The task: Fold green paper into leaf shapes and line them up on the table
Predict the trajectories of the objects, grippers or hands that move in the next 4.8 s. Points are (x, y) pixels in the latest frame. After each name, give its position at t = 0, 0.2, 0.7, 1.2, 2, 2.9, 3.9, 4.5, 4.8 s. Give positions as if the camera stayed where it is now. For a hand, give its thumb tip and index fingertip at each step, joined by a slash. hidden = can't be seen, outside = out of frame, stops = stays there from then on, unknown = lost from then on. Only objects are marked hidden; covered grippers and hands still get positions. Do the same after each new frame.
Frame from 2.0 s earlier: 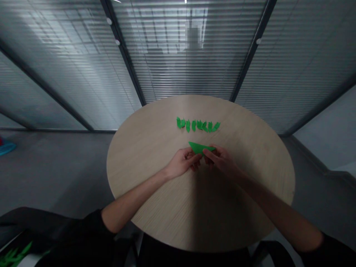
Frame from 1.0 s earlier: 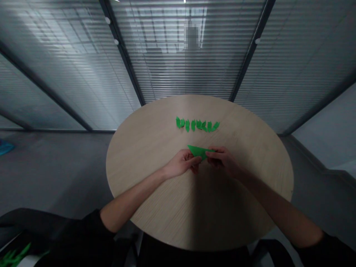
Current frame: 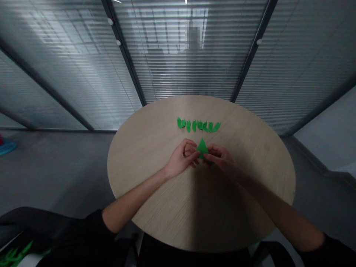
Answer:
green folded paper: (202, 148) (204, 147) (204, 151) (205, 155) (203, 154) (201, 153) (201, 152) (204, 158) (203, 158)
left hand: (202, 153)/(196, 147) (202, 153)/(199, 149) (203, 154)/(200, 150) (203, 153)/(202, 153) (203, 153)/(200, 150) (201, 149)/(197, 155) (199, 147)/(197, 153) (204, 152)/(199, 157) (203, 151)/(199, 156)
right hand: (202, 155)/(204, 156) (201, 155)/(203, 155) (202, 153)/(201, 155) (202, 154)/(203, 156) (203, 152)/(202, 155) (201, 154)/(200, 159) (198, 159)/(200, 163) (202, 150)/(204, 155) (202, 152)/(203, 156)

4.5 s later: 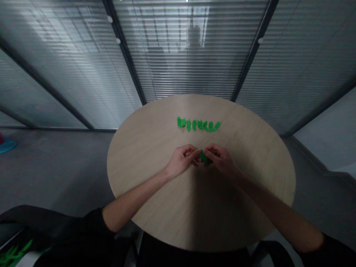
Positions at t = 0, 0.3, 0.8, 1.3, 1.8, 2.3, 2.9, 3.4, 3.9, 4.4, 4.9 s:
right hand: (202, 150)/(204, 155) (202, 151)/(203, 156) (202, 151)/(204, 158) (201, 152)/(203, 158) (203, 151)/(206, 159) (204, 149)/(206, 158) (202, 150)/(203, 159) (199, 157)/(202, 166) (203, 149)/(203, 161) stops

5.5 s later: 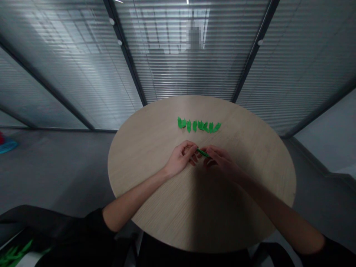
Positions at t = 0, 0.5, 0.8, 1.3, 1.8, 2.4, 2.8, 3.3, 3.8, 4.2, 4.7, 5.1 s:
left hand: (200, 146)/(197, 150) (199, 146)/(198, 145) (196, 154)/(199, 147) (198, 155)/(200, 153) (201, 156)/(199, 150) (199, 151)/(200, 150) (203, 154)/(202, 150) (200, 150)/(200, 149) (206, 160)/(200, 149) (200, 160)/(200, 145) (203, 157)/(202, 150) (198, 159)/(200, 151)
right hand: (206, 149)/(201, 155) (205, 151)/(202, 152) (205, 149)/(201, 154) (203, 153)/(203, 153) (203, 154)/(203, 148) (202, 157)/(204, 148) (201, 157)/(205, 148) (204, 157)/(206, 148) (202, 156)/(207, 152) (203, 155)/(206, 150) (205, 157)/(206, 151) (204, 153)/(204, 151)

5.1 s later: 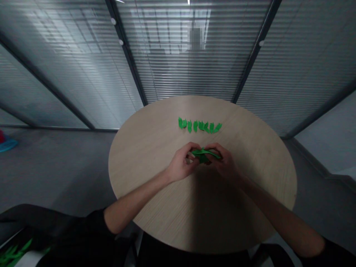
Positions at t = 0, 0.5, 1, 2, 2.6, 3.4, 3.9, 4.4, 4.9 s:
left hand: (198, 160)/(200, 152) (199, 158)/(200, 154) (203, 155)/(200, 153) stops

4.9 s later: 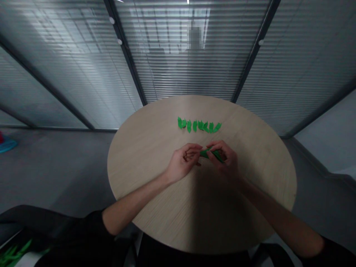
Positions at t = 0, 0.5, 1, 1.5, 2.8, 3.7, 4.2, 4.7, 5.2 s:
green folded paper: (206, 154) (206, 153) (205, 153) (205, 153) (205, 152) (199, 152) (199, 151) (199, 151) (194, 154)
left hand: (204, 155)/(202, 150) (204, 156)/(202, 149) (204, 154)/(200, 150) (205, 154)/(200, 151) (204, 154)/(198, 150) (199, 154)/(199, 148) (199, 152)/(195, 147) (200, 154)/(200, 147) (198, 156)/(199, 152)
right hand: (207, 153)/(210, 154) (206, 153)/(209, 153) (204, 153)/(207, 153) (204, 153)/(208, 153) (202, 153)/(206, 149) (202, 159)/(202, 152) (203, 157)/(203, 153) (207, 152)/(208, 150) (205, 158)/(204, 155)

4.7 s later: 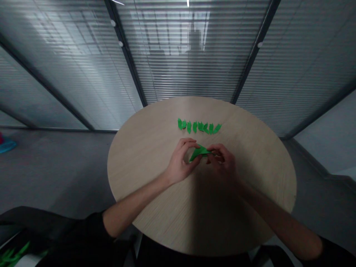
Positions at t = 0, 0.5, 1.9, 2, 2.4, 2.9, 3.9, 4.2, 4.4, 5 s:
green folded paper: (199, 152) (194, 155) (192, 155) stops
right hand: (207, 153)/(208, 152) (205, 159)/(204, 157) (204, 157)/(204, 157) (204, 156)/(205, 157) stops

